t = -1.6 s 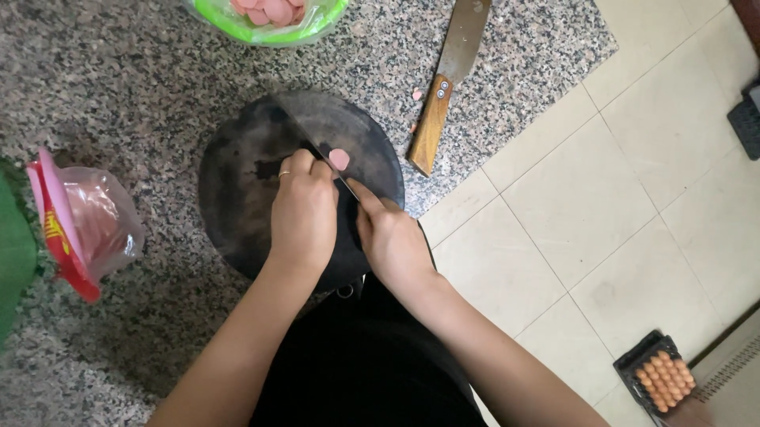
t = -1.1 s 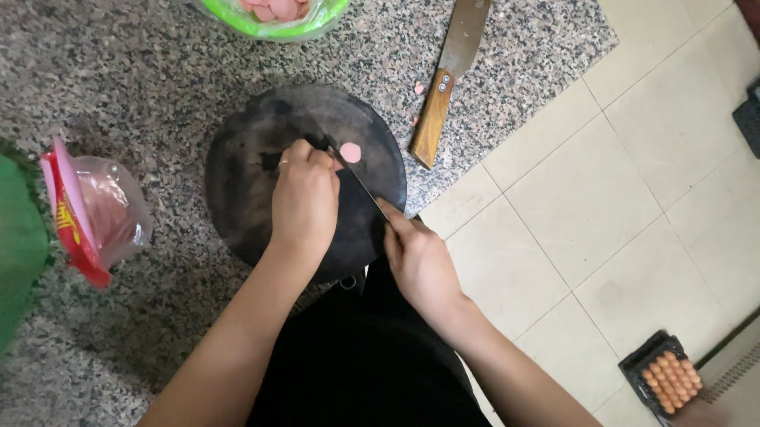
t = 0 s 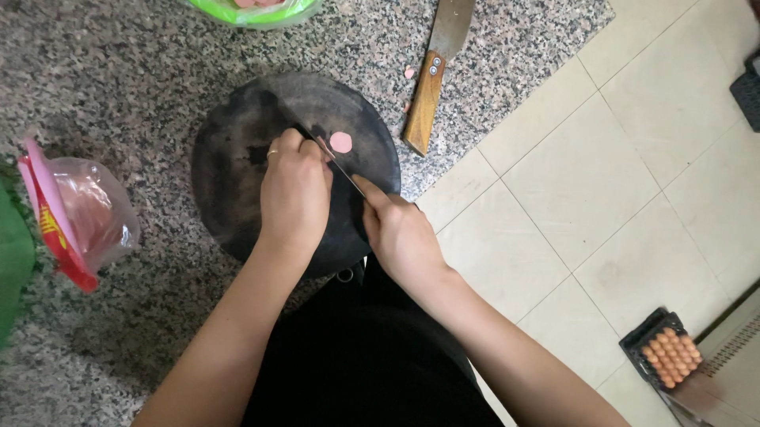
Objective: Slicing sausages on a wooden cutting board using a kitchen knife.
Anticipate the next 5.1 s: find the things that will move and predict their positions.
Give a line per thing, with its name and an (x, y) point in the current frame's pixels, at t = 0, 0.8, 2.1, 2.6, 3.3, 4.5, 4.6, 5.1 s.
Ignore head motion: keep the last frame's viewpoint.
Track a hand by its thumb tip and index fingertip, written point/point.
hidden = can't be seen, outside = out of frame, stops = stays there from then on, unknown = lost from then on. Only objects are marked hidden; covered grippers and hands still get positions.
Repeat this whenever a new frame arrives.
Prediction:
large dark-bladed kitchen knife: (344, 174) (370, 203) (360, 195) (367, 206) (332, 161) (356, 199) (351, 193) (331, 163)
right hand: (369, 209)/(354, 180) (397, 241)/(382, 213) (384, 234)/(369, 202) (391, 242)/(377, 212) (358, 201)/(343, 169) (383, 235)/(367, 205) (375, 228)/(361, 198) (354, 199)/(341, 170)

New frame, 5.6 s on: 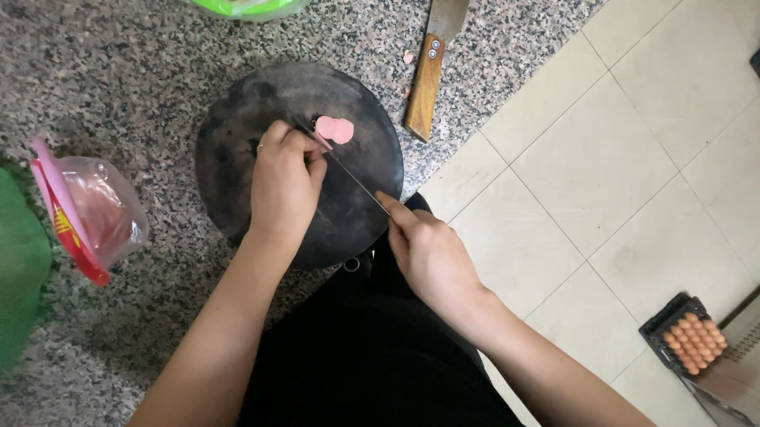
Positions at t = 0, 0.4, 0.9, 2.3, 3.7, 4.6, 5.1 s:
large dark-bladed kitchen knife: (366, 190) (354, 179) (331, 153) (348, 172) (359, 184) (327, 148) (354, 180)
right hand: (394, 226)/(378, 199) (383, 214)/(366, 184) (355, 185)/(342, 157) (374, 203)/(361, 179) (387, 217)/(374, 194) (350, 178)/(338, 156) (379, 211)/(367, 191)

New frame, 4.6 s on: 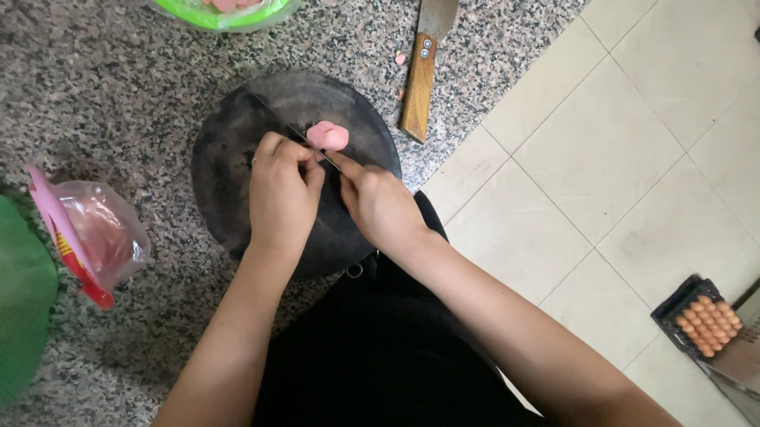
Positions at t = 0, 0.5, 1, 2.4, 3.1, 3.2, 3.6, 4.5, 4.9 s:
large dark-bladed kitchen knife: (321, 153) (348, 185) (341, 178) (351, 186) (328, 163) (334, 167) (354, 190) (342, 180) (326, 161)
right hand: (345, 182)/(332, 160) (376, 215)/(363, 194) (370, 208)/(355, 185) (377, 217)/(363, 197) (351, 192)/(338, 168) (356, 200)/(343, 176) (380, 221)/(367, 199) (370, 211)/(356, 189) (349, 192)/(339, 170)

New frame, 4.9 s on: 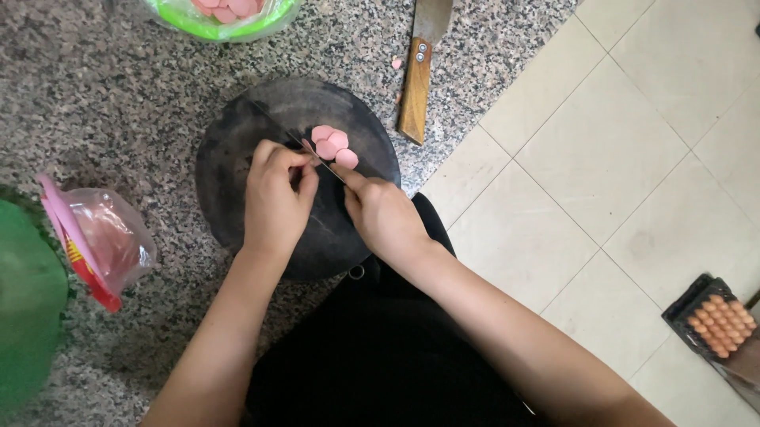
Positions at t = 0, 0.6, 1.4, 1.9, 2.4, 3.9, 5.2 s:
large dark-bladed kitchen knife: (324, 163) (355, 198) (350, 192) (328, 169) (343, 168) (328, 170) (324, 170)
right hand: (347, 193)/(337, 172) (384, 227)/(370, 203) (379, 223)/(367, 200) (357, 199)/(344, 179) (364, 204)/(348, 180) (353, 201)/(342, 181) (350, 198)/(339, 177)

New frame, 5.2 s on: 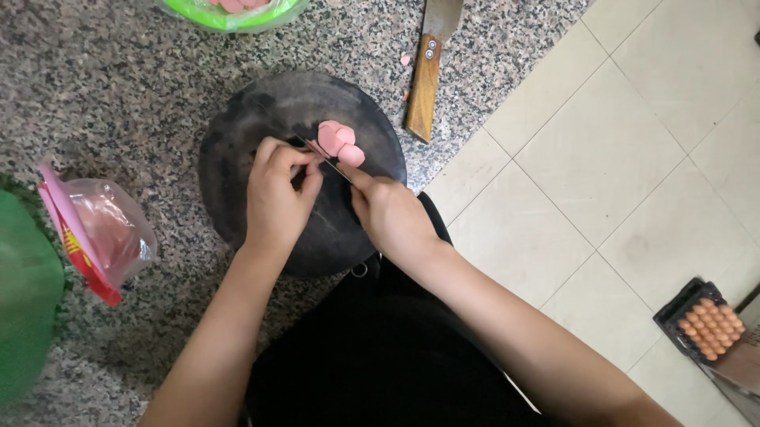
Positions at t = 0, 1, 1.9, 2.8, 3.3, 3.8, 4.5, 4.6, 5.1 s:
large dark-bladed kitchen knife: (330, 164) (359, 192) (330, 163) (359, 192) (342, 178) (330, 164) (355, 192) (356, 191) (345, 182)
right hand: (356, 192)/(344, 172) (386, 222)/(372, 197) (355, 192)/(342, 175) (387, 221)/(372, 199) (371, 207)/(355, 185) (354, 194)/(342, 171) (384, 221)/(370, 199) (383, 220)/(370, 200) (373, 210)/(358, 189)

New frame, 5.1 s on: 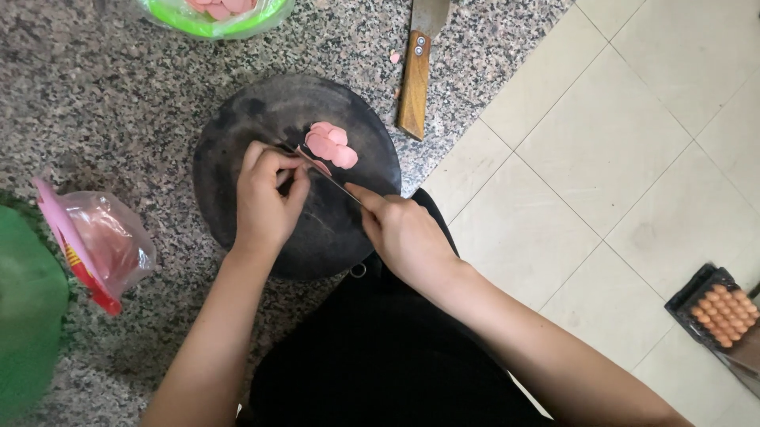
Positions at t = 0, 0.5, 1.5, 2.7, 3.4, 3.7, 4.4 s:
large dark-bladed kitchen knife: (337, 185) (318, 167) (355, 192) (383, 132) (383, 130) (396, 125) (491, 169)
knife with riveted light wooden handle: (422, 33) (422, 33) (422, 33) (422, 33) (422, 33) (422, 33) (383, 12)
pink sausage piece: (303, 163) (304, 162) (316, 163) hidden (290, 133) (290, 133) hidden
small pile of pink sausage slices: (330, 144) (330, 144) (330, 144) (334, 121) outside hidden hidden
left hand: (301, 169)/(298, 166) (301, 168)/(297, 164) (327, 176)/(303, 172) (350, 134)/(341, 124) outside (316, 31)/(327, 48) (390, 48)/(371, 58)
right hand: (366, 212)/(351, 191) (344, 192)/(330, 174) (372, 224)/(360, 187) (384, 155)/(396, 165) (386, 149)/(391, 161) (400, 147)/(397, 139) (494, 192)/(499, 161)

